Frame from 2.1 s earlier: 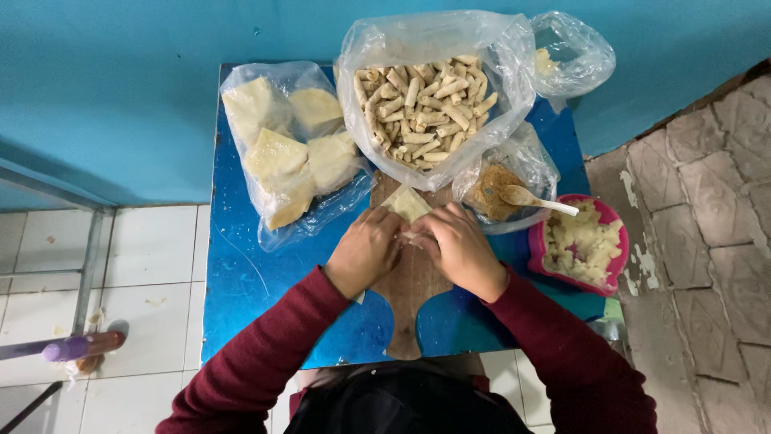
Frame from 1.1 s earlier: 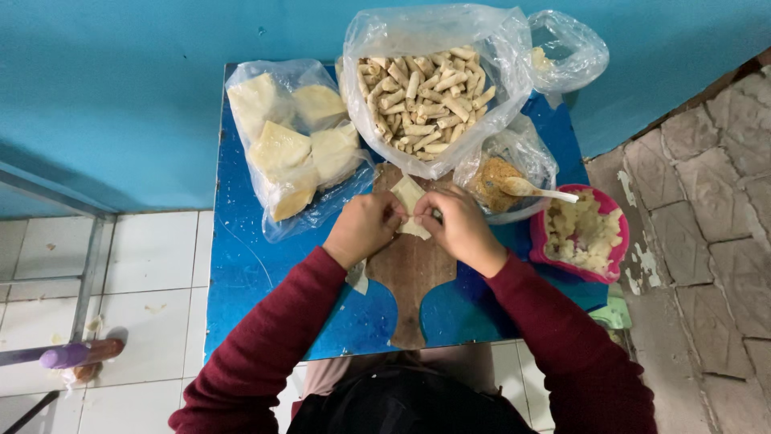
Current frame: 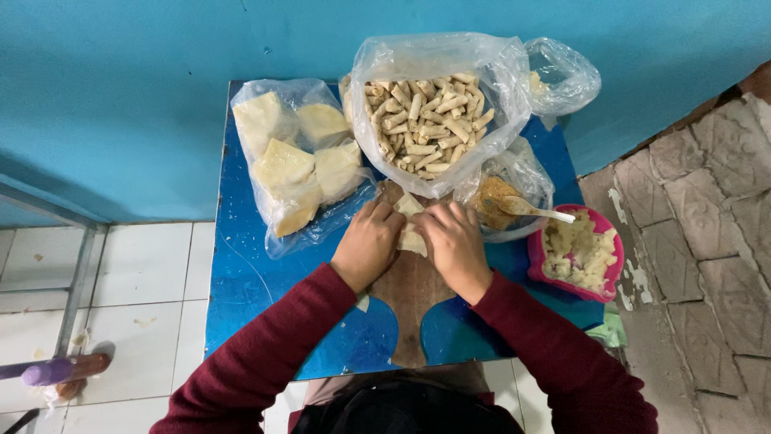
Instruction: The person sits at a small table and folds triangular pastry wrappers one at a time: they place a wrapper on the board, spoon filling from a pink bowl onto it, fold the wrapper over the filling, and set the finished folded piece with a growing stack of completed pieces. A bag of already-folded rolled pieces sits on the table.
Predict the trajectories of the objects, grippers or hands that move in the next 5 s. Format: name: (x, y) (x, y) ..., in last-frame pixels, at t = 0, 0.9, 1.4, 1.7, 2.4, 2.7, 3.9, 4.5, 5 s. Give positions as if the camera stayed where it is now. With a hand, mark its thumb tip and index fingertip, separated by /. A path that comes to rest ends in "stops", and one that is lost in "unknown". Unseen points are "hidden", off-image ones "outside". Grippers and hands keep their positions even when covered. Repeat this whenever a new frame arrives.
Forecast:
small white plastic spoon: (531, 211) (531, 211) (531, 211) (531, 211) (531, 211) (531, 211) (521, 206) (451, 230) (443, 234)
triangular pastry wrapper: (410, 210) (419, 233) (419, 243) (425, 246) (428, 254) (444, 256) hidden hidden hidden
left hand: (397, 233)/(400, 225) (410, 242)/(414, 209) (416, 242)/(421, 230) (419, 244)/(422, 233) (427, 251)/(432, 243) (436, 251)/(440, 241) (405, 243)/(394, 237) (401, 240)/(390, 231) (391, 236)/(385, 219)
right hand: (417, 228)/(416, 219) (435, 231)/(426, 232) (431, 251)/(424, 241) (432, 258)/(429, 239) (437, 262)/(435, 256) (445, 293)/(448, 246) (544, 196)/(538, 194) (478, 224)/(471, 220) (467, 253)/(458, 239)

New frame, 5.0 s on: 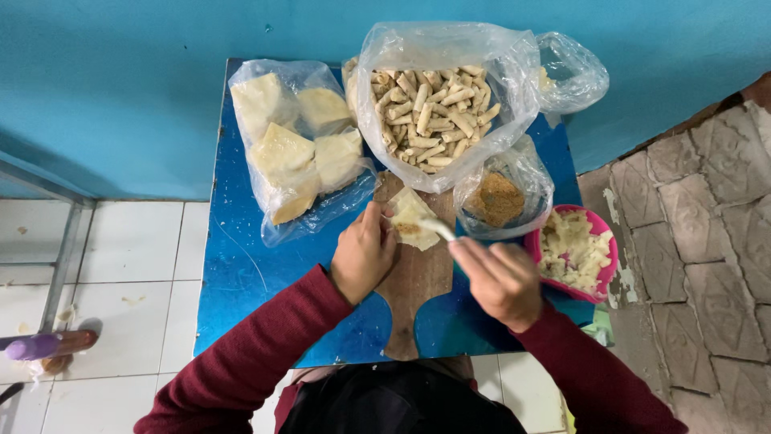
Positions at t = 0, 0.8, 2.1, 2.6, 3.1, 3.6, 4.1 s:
small white plastic spoon: (443, 230) (516, 209) stops
triangular pastry wrapper: (410, 218) (414, 216) (409, 207) (412, 206) (418, 207) stops
left hand: (391, 230)/(386, 213) (404, 230)/(409, 203) (402, 237)/(413, 225) (412, 243)/(408, 223) (410, 219)/(407, 217) (406, 216)/(406, 215) (413, 218)/(408, 214)
right hand: (468, 252)/(459, 238) (428, 235)/(436, 230) (425, 225)/(422, 210) (424, 228)/(427, 223) (429, 231)/(434, 211) (425, 236)/(424, 224) (427, 218)/(429, 217)

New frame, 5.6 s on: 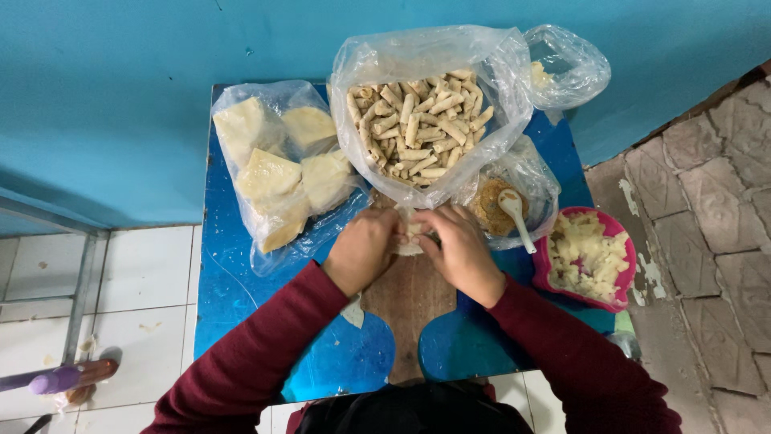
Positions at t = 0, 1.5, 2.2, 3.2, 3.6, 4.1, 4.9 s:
small white plastic spoon: (519, 218) (519, 218) hidden (518, 216) (530, 202) (526, 199) (459, 271)
triangular pastry wrapper: (410, 223) (404, 214) (472, 187) hidden hidden hidden hidden
triangular pastry wrapper: (408, 246) (408, 246) (408, 246) (430, 275) (421, 275) stops
left hand: (396, 240)/(396, 232) (392, 236)/(383, 214) (391, 236)/(384, 229) (408, 276)/(416, 238) (397, 283)/(406, 249) (398, 284)/(391, 270) (396, 288)/(387, 276)
right hand: (419, 238)/(416, 225) (417, 237)/(408, 220) (467, 216)/(502, 179) (533, 232)/(533, 230) (547, 212)/(543, 208) (542, 192)/(540, 191) (487, 268)/(474, 261)

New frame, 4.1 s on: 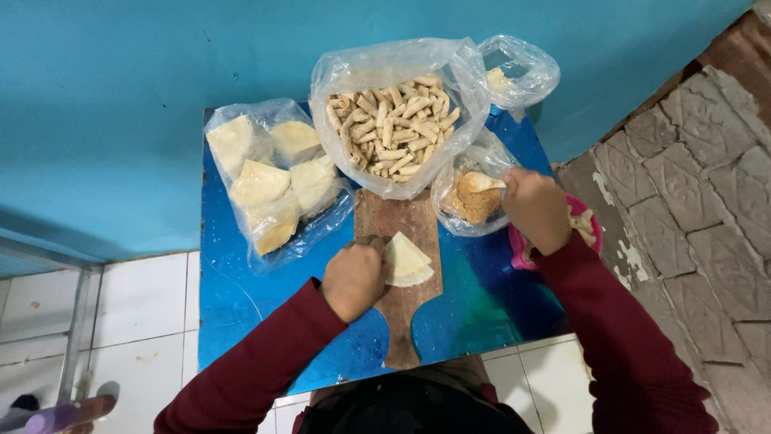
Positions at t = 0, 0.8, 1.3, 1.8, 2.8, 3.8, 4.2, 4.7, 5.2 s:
small white plastic spoon: (494, 183) (439, 250) (478, 229) (482, 211) stops
triangular pastry wrapper: (407, 258) (407, 258) (407, 258) (409, 261) (402, 255) (401, 246) (401, 247) (400, 241) (400, 235)
left hand: (386, 268)/(378, 257) (384, 273)/(376, 264) (383, 274)/(379, 252) (392, 264)/(396, 249) (387, 281)/(391, 270) (389, 268)/(392, 259) (390, 264)/(392, 260) (391, 257)/(393, 252) (389, 250)/(392, 242)
right hand: (505, 173)/(504, 174) (463, 241)/(451, 238) (485, 256)/(477, 229) (422, 275)/(429, 269) (417, 286)/(408, 270) (408, 263)/(402, 257) (405, 259)/(407, 256) (410, 257)/(406, 253) (406, 251)/(403, 243)

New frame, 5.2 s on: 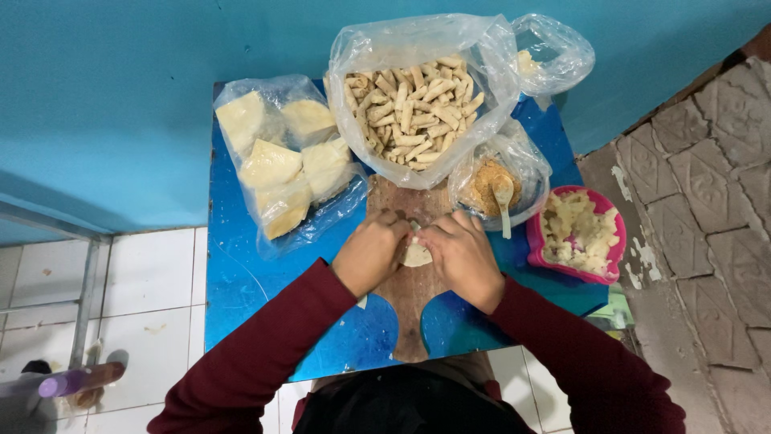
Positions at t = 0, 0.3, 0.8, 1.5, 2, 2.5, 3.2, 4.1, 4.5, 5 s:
small white plastic spoon: (504, 206) (504, 206) (505, 202) (506, 197) (513, 188) (451, 237) (455, 238) (512, 206) stops
triangular pastry wrapper: (414, 227) (409, 228) (443, 223) hidden hidden hidden hidden hidden hidden hidden
triangular pastry wrapper: (416, 254) (416, 254) (416, 254) (416, 254) (416, 254) (421, 257) (421, 259) (419, 249) (417, 249) (410, 240)
left hand: (404, 243)/(407, 234) (404, 243)/(398, 226) (403, 254)/(391, 244) (401, 243)/(398, 231) (401, 245)/(397, 229) (399, 251)/(397, 226) (401, 255)/(404, 214) (406, 259)/(414, 226) (405, 258)/(413, 235) (409, 270)/(408, 250)
right hand: (422, 244)/(419, 236) (424, 246)/(416, 225) (446, 216)/(436, 219) (512, 214)/(517, 199) (538, 185)/(536, 184) (479, 234)/(478, 232) (487, 247)/(480, 239) (435, 253)/(439, 239) (430, 244)/(433, 231) (434, 262)/(422, 256)

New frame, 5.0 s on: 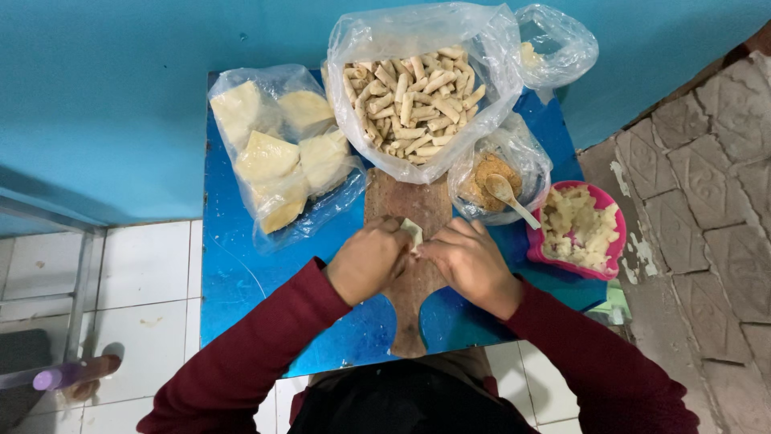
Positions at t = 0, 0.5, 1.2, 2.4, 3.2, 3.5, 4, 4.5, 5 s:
triangular pastry wrapper: (412, 236) (412, 237) (409, 230) (401, 222) hidden hidden hidden hidden hidden
triangular pastry wrapper: (360, 298) (360, 298) (360, 298) (360, 298) (357, 297) (361, 287) (349, 289) (437, 261) (419, 264)
left hand: (408, 266)/(407, 245) (404, 242)/(402, 233) (401, 238)/(405, 233) (358, 245)/(362, 233) (352, 257)/(351, 256) (372, 288)/(355, 268) (346, 285)/(348, 276) (431, 248)/(424, 250) (404, 266)/(410, 220)
right hand: (434, 258)/(422, 252) (422, 245)/(427, 233) (422, 234)/(417, 231) (420, 235)/(408, 218) (449, 228)/(469, 179) (428, 266)/(425, 242) (548, 247)/(560, 221) (546, 270)/(551, 254) (537, 270)/(559, 250)

